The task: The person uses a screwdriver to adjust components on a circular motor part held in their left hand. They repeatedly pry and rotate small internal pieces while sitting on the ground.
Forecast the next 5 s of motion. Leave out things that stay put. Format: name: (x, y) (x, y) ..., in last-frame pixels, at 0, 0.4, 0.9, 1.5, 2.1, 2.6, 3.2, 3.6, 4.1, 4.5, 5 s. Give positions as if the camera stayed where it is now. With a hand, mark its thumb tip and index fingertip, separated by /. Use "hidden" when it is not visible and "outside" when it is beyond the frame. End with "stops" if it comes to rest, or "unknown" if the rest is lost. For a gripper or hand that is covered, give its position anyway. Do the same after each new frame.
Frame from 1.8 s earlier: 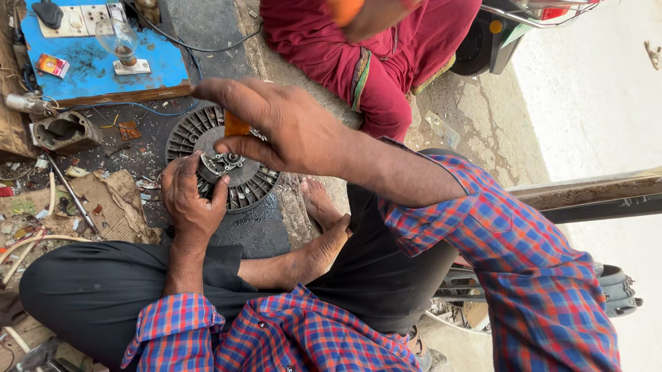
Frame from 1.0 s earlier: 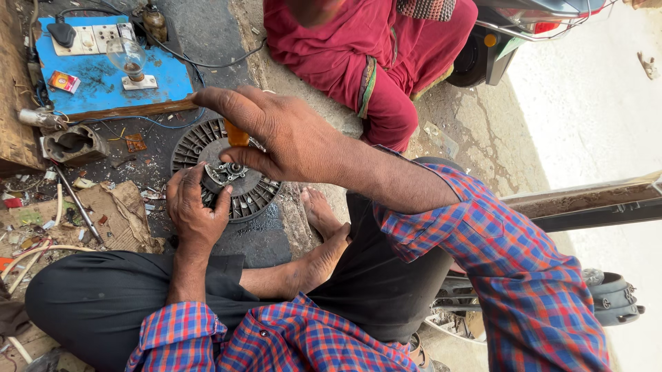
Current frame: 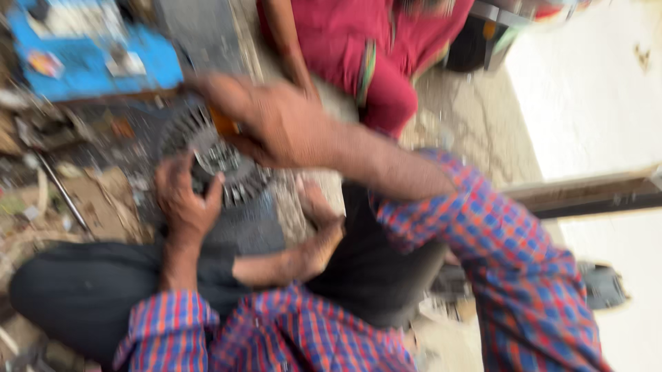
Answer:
right hand: (228, 138)/(189, 76) (230, 145)/(178, 77) (230, 143)/(180, 76) (230, 138)/(189, 79) (223, 143)/(183, 77) (221, 144)/(184, 78) (216, 142)/(176, 71) (226, 139)/(178, 64) (218, 140)/(181, 74) (215, 146)/(177, 83) (215, 154)/(175, 91)

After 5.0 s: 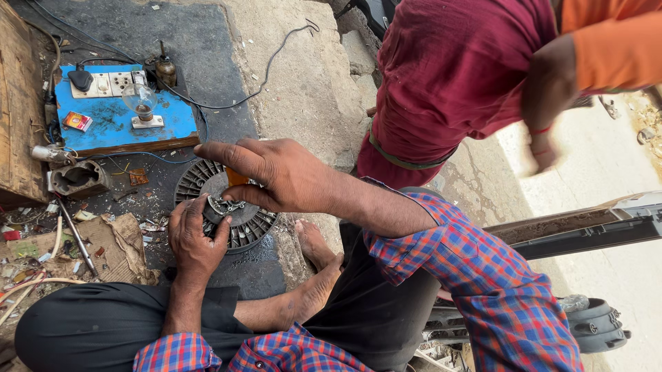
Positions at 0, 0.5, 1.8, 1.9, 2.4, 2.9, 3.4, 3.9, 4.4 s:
orange-handled screwdriver: (236, 178) (233, 172) (254, 155) (254, 155) (243, 159) (248, 162) (246, 168) (258, 143) (261, 130)
left hand: (229, 220)/(205, 196) (228, 220)/(205, 196) (230, 219)/(206, 194) (229, 219)/(205, 196) (227, 219)/(204, 196) (231, 219)/(208, 195) (229, 218)/(205, 194) (216, 218)/(186, 195) (132, 214)/(116, 206)
right hand: (230, 197)/(201, 146) (234, 191)/(203, 144) (251, 170)/(234, 120) (247, 173)/(229, 122) (245, 179)/(214, 124) (237, 189)/(221, 126) (240, 183)/(222, 138) (253, 158)/(247, 127) (258, 133)/(265, 118)

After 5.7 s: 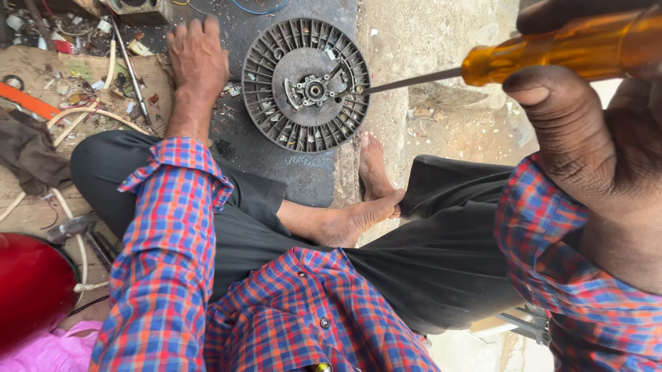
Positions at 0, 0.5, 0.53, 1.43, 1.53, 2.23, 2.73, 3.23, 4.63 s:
orange-handled screwdriver: (522, 59) (509, 73) (509, 77) (505, 119) (500, 124) (502, 117) (471, 118) (452, 105) (472, 119)
small brown square plate: hidden (193, 65) (195, 69) (269, 85) stops
left hand: (226, 45)/(214, 18) (191, 50)/(181, 29) (190, 52)/(181, 31) (187, 21)/(184, 20) (190, 19)/(185, 18) (192, 35)/(181, 24) (180, 59)/(174, 53) (181, 82)/(176, 77) (166, 40)/(161, 36)
right hand: (517, 96)/(560, 52) (504, 108)/(556, 54) (505, 110)/(557, 56) (480, 154)/(515, 92) (480, 165)/(533, 85) (482, 160)/(556, 57) (460, 138)/(512, 78) (449, 128)/(490, 63) (434, 142)/(489, 61)

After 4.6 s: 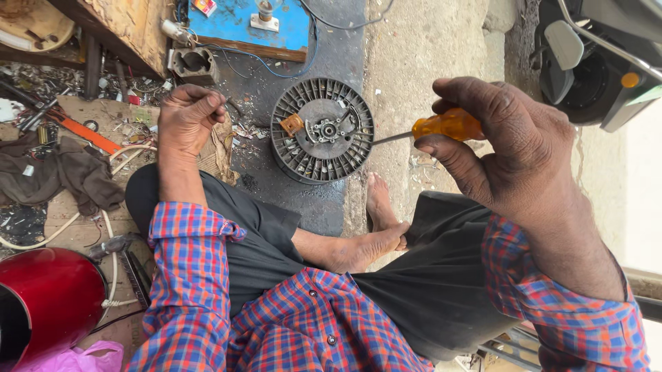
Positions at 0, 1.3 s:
orange-handled screwdriver: (440, 126) (423, 130)
small thin dark metal piece: (234, 106) (213, 92)
left hand: (214, 93)/(211, 90) (221, 99)/(206, 76)
right hand: (415, 146)/(444, 86) (399, 152)/(420, 95)

